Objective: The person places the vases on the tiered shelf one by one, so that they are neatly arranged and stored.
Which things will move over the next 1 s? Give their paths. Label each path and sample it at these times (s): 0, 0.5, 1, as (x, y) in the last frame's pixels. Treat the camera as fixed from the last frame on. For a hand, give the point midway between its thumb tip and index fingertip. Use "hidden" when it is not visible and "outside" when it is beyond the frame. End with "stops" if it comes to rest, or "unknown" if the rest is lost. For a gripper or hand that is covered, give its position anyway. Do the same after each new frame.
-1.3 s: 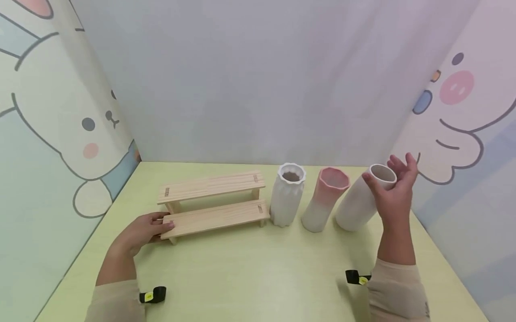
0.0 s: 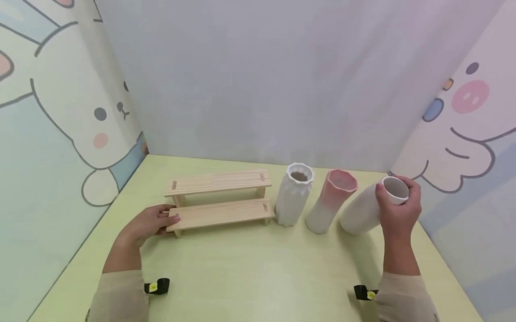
tall smooth white vase: (368, 207) (376, 217) (373, 228)
right hand: (394, 182) (407, 189) (393, 197)

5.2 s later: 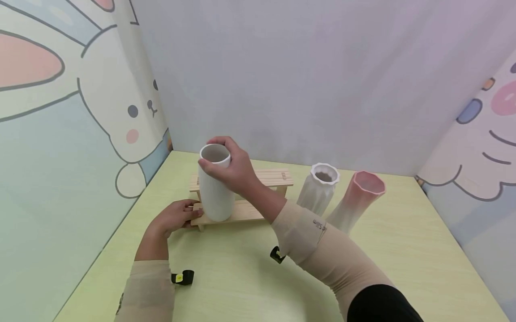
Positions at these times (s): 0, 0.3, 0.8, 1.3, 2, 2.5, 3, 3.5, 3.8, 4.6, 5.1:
right hand: (203, 153) (201, 153) (197, 153) (195, 153) (195, 154) (195, 154) (195, 152) (212, 136) (232, 136) (316, 158) (375, 166)

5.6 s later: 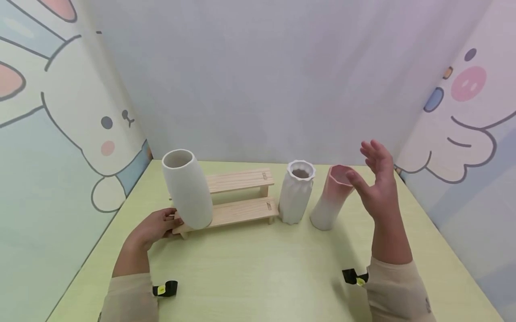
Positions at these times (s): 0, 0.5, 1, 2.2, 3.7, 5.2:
pink and white gradient vase: (331, 198) (331, 198) (333, 197) (331, 197) (334, 201) (288, 211)
right hand: (364, 156) (351, 161) (348, 166) (345, 169) (347, 169) (294, 184)

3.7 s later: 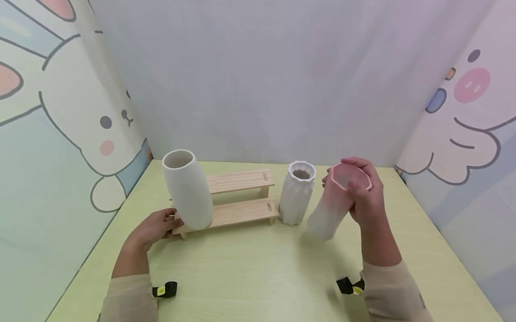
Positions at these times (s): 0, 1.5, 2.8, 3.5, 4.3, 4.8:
pink and white gradient vase: (335, 203) (290, 213) (263, 176) (258, 180) stops
right hand: (349, 170) (295, 186) (264, 144) (256, 150) stops

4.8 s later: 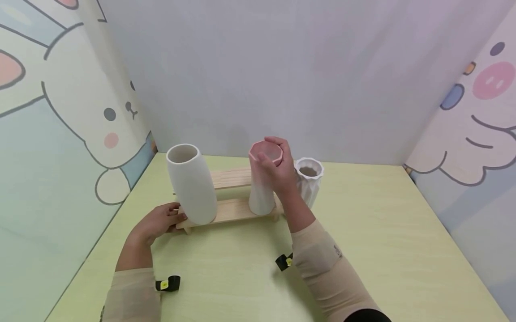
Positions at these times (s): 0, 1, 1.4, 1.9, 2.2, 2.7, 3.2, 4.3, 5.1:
ribbed white vase: (308, 183) (308, 183) (308, 183) (308, 183) (308, 183) (308, 183) (304, 193) stops
right hand: (262, 145) (263, 144) (273, 138) (326, 118) (339, 126) (322, 149) (309, 160) (306, 164) (307, 164)

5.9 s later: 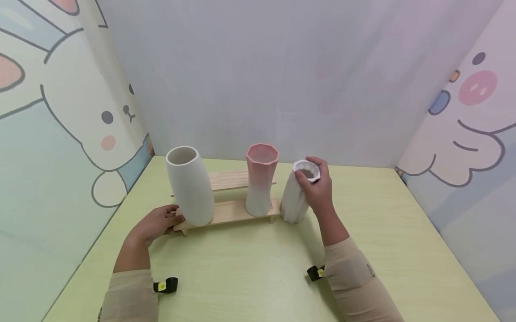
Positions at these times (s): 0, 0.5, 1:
ribbed white vase: (298, 193) (306, 180) (308, 150)
right hand: (303, 166) (315, 145) (316, 106)

